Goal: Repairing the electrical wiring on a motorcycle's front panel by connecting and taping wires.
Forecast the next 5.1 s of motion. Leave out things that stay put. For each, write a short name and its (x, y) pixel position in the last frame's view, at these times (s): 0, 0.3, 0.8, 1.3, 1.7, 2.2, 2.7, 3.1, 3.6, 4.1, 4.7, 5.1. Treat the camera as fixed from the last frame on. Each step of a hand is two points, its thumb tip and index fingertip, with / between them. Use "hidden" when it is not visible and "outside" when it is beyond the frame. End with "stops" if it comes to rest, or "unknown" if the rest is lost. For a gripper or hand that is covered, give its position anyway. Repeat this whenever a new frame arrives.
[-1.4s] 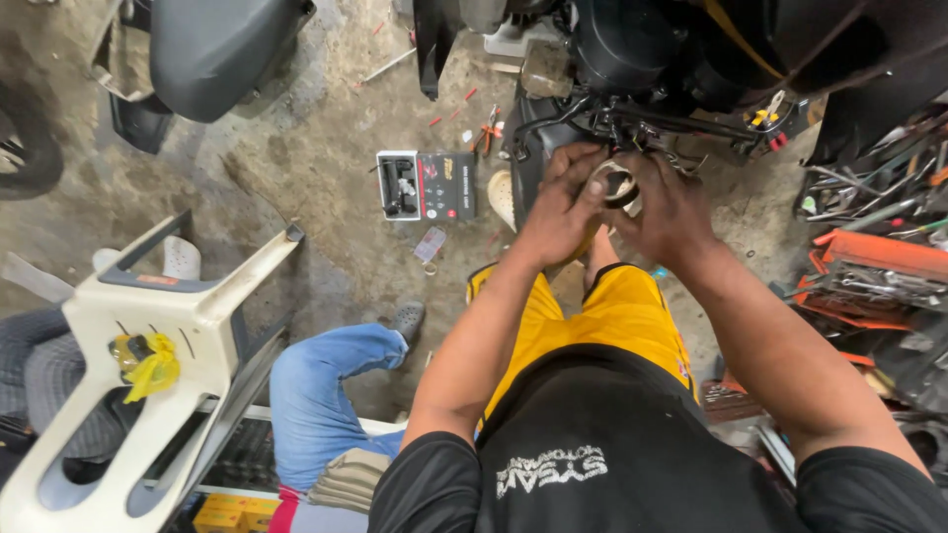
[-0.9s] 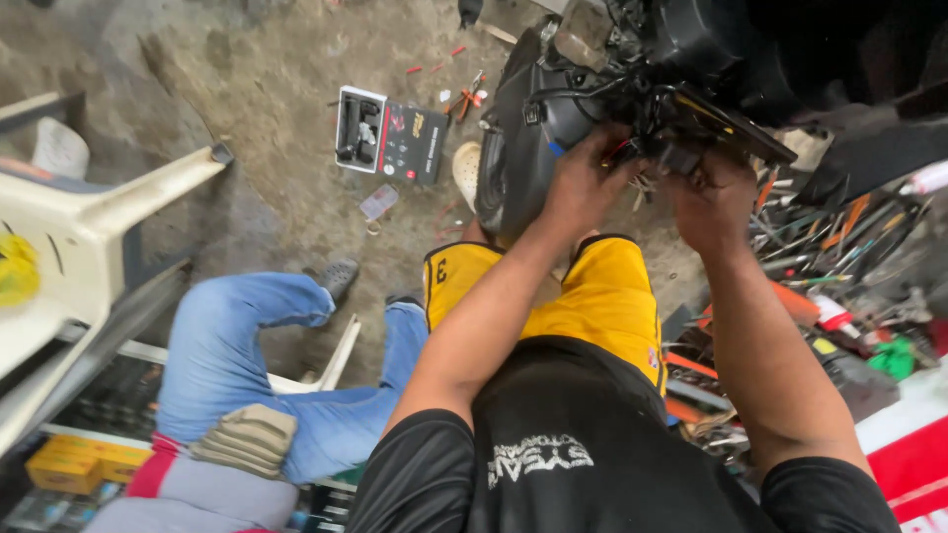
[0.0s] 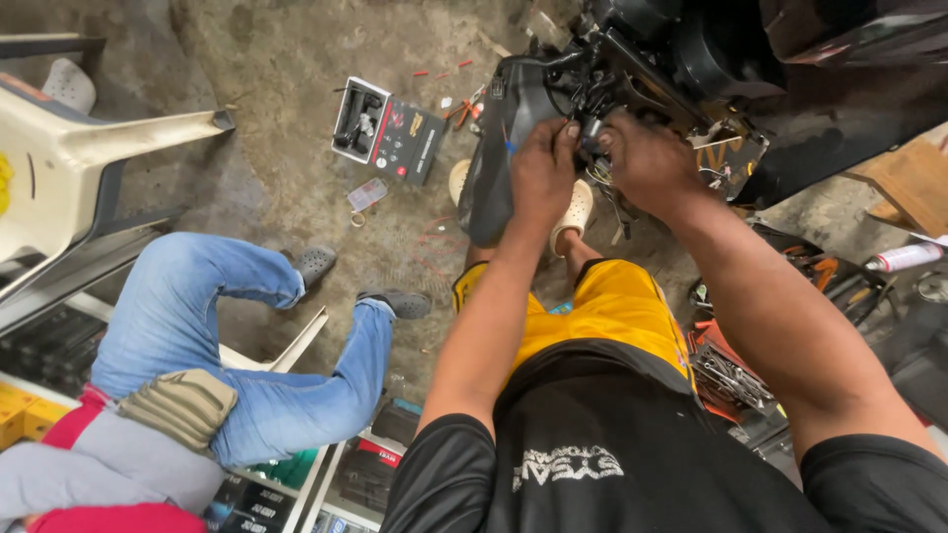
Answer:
roll of black electrical tape: (594, 136) (589, 121) (562, 103) (564, 115) (625, 130) (603, 123) (583, 116) (568, 112) (578, 125) (590, 141) (585, 152) (586, 128)
wire bundle with blue connector: (576, 124) (571, 141) (577, 137) (563, 145) (595, 143) (591, 143) (587, 144) (578, 136) hidden hidden (562, 157) (562, 143)
left hand: (572, 125)/(567, 123) (559, 126)/(564, 128) (560, 131)/(566, 137) (567, 137)/(569, 135) (577, 136)/(583, 126) (587, 125)/(580, 153) (572, 125)/(580, 128) (568, 122)/(577, 136) (572, 132)/(545, 105) (601, 161)/(606, 130) (577, 149)/(575, 140) (568, 142)/(560, 135)
right hand: (603, 131)/(607, 132) (603, 130)/(607, 139) (584, 121)/(581, 130) (551, 132)/(558, 99) (628, 111)/(645, 109) (611, 127)/(623, 160) (606, 140)/(614, 126) (608, 135)/(596, 133) (569, 158)/(566, 98) (567, 154)/(577, 154) (595, 142)/(595, 159) (587, 139)/(596, 149)

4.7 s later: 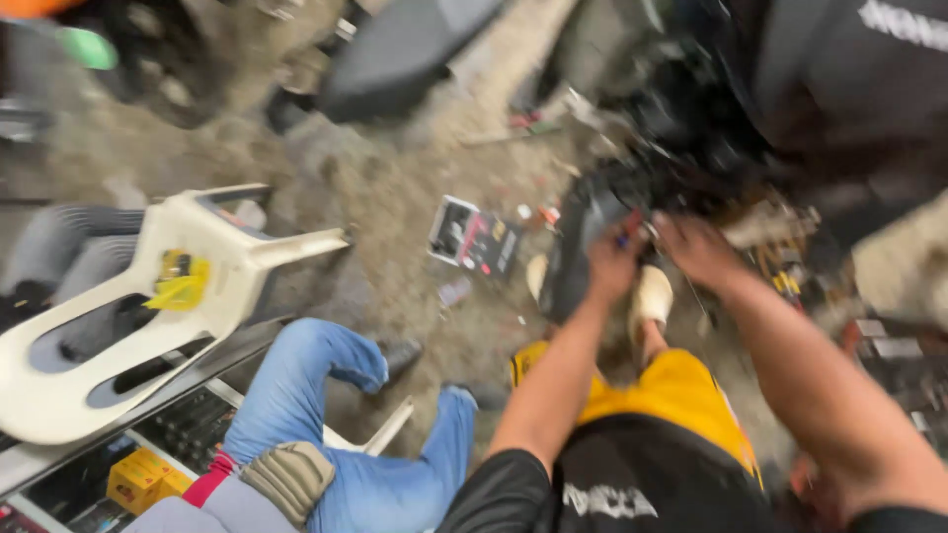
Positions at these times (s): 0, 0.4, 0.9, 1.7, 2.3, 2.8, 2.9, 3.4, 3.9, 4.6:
roll of black electrical tape: (649, 231) (647, 211) (661, 204) (652, 198) (642, 207) (661, 221) (672, 226) (696, 225) (666, 226) (678, 205)
wire bundle with blue connector: (630, 237) (628, 226) (638, 224) (654, 223) (668, 222) (652, 233) (664, 229) (669, 233) (646, 238) (656, 231)
left hand: (642, 230)/(639, 223) (633, 225)/(626, 220) (627, 222)/(629, 218) (645, 225)/(645, 227) (661, 224)/(643, 209) (661, 229)/(655, 215) (656, 228)/(660, 216) (669, 254)/(662, 222) (645, 244)/(641, 234) (677, 257)/(677, 228)
right hand: (656, 222)/(659, 237) (648, 219)/(658, 227) (661, 225)/(664, 219) (673, 200)/(680, 204) (668, 240)/(682, 188) (641, 237)/(652, 232) (687, 227)/(679, 250) (702, 208)/(695, 217) (664, 258)/(662, 238) (674, 237)/(667, 223)

